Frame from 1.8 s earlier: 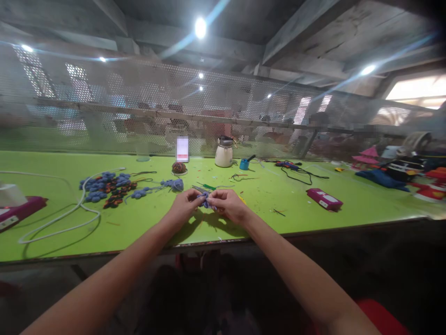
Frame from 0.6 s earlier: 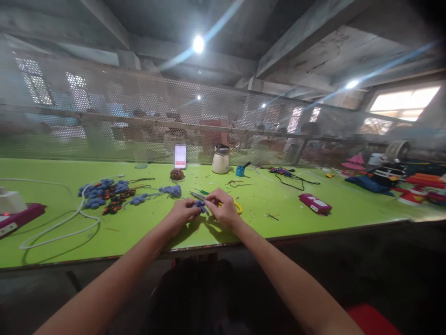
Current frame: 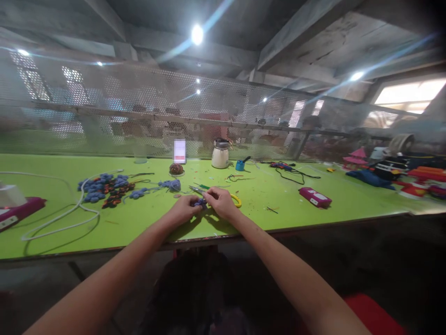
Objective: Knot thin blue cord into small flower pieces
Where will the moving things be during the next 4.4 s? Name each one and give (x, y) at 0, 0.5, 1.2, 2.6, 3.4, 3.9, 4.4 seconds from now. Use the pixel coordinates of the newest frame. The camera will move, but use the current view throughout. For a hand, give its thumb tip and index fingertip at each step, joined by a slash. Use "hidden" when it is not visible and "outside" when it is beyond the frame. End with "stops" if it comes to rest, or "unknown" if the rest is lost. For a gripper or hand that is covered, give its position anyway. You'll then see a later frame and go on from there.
blue knotted cord flower: (201, 202) (202, 208) (198, 197) (198, 196) (201, 170) (202, 173) (201, 175)
left hand: (201, 209)/(203, 209) (200, 212)/(202, 214) (204, 204)/(204, 201) (197, 192)/(197, 195) (200, 171)/(199, 168) (204, 178)/(203, 171) (205, 179)/(200, 179)
right hand: (203, 196)/(205, 201) (203, 198)/(207, 203) (207, 189)/(209, 195) (200, 200)/(200, 193) (205, 176)/(202, 166) (203, 173)/(203, 176) (203, 176)/(207, 175)

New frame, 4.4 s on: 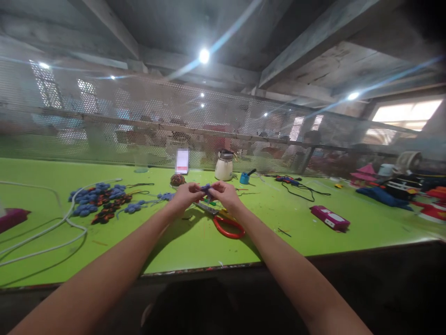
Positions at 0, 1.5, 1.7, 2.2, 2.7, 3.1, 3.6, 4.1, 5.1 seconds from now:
left hand: (209, 194)/(205, 193) (207, 193)/(206, 186) (206, 189)/(206, 189) (208, 193)/(209, 193) (204, 188)/(206, 187) (208, 195)/(207, 191) (205, 184)/(205, 187) (205, 189)/(207, 190) (204, 192)/(205, 192)
right hand: (208, 190)/(212, 189) (209, 189)/(208, 190) (209, 190)/(210, 190) (208, 192)/(207, 190) (210, 193)/(209, 189) (209, 194)/(210, 192) (209, 189)/(212, 189) (204, 194)/(208, 187) (201, 199)/(206, 198)

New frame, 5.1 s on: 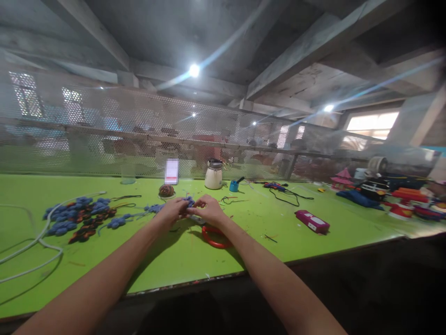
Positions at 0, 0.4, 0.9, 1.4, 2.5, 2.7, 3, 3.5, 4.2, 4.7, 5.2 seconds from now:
blue knotted cord flower: (190, 202) (192, 202) (190, 201) (191, 205) (195, 207) (197, 206) (198, 206) (196, 208) (199, 210) stops
left hand: (192, 202)/(192, 202) (194, 202)/(194, 202) (195, 203)/(195, 201) (196, 211)/(199, 203) (200, 213)/(202, 211) (201, 214)/(204, 204) (200, 212)/(203, 203) (201, 210)/(200, 206) (202, 212)/(204, 209) (202, 209)/(202, 209) (200, 211)/(199, 213)
right hand: (189, 209)/(195, 208) (188, 213)/(192, 213) (195, 202)/(198, 205) (195, 206)/(195, 202) (194, 203)/(197, 204) (198, 200)/(202, 201) stops

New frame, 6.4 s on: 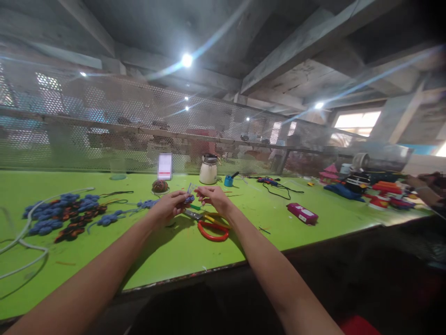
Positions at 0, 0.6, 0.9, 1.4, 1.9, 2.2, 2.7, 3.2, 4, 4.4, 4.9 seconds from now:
scissors with red and yellow handles: (206, 223) (206, 223) (206, 223) (206, 223) (206, 223) (206, 223) (207, 221) (236, 205) (214, 219) (216, 221) (213, 219)
left hand: (191, 197)/(191, 196) (195, 201)/(194, 201) (196, 201)/(194, 203) (196, 202)/(191, 205) (194, 202)/(191, 205) (193, 199)/(192, 200) (190, 193)/(188, 195) (188, 189)/(187, 190) (193, 197)/(193, 197) stops
right hand: (198, 189)/(195, 193) (193, 194)/(197, 195) (192, 194)/(196, 196) (193, 197)/(197, 198) (201, 193)/(205, 194) (214, 220)/(214, 219) (206, 226)/(201, 212) (241, 221)/(230, 209) (202, 222)/(210, 216) (204, 225)/(211, 219) (202, 224)/(210, 221)

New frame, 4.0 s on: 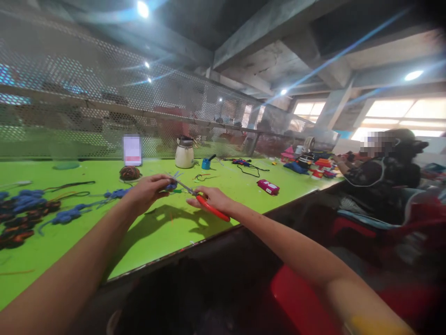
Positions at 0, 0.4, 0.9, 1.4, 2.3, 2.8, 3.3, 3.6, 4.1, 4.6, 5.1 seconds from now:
scissors with red and yellow handles: (199, 198) (201, 200) (197, 198) (198, 200) (198, 201) (209, 189) (219, 191) stops
right hand: (187, 203)/(192, 197) (188, 205)/(194, 200) (186, 205)/(193, 202) (187, 206)/(193, 205) (187, 208)/(193, 205) (206, 190)/(210, 190) (184, 188)/(181, 175) (171, 181)/(170, 178) (173, 181)/(171, 176) (174, 181)/(176, 186) (176, 181)/(176, 186)

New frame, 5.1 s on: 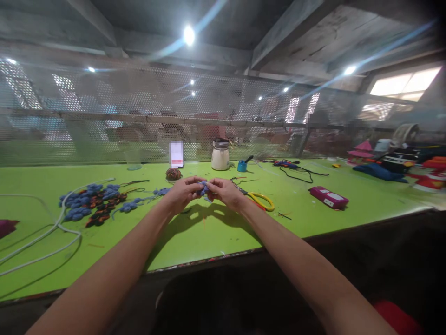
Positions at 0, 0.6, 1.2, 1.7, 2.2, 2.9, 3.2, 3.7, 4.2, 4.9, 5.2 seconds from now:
left hand: (205, 186)/(207, 182) (200, 179)/(205, 179) (205, 190)/(203, 184) (201, 186)/(204, 182) (202, 187)/(206, 180) (202, 193)/(205, 177) (201, 196)/(204, 178) (205, 189)/(204, 190) (203, 187)/(200, 189) (206, 191)/(205, 191) (204, 192)/(201, 193)
right hand: (208, 184)/(209, 189) (208, 189)/(209, 188) (204, 191)/(207, 193) (205, 189)/(207, 194) (206, 187)/(210, 193) (204, 193)/(208, 194) (207, 188)/(206, 188) (205, 190)/(209, 194) (207, 185)/(208, 192) (204, 194)/(207, 195) (204, 195)/(206, 196)

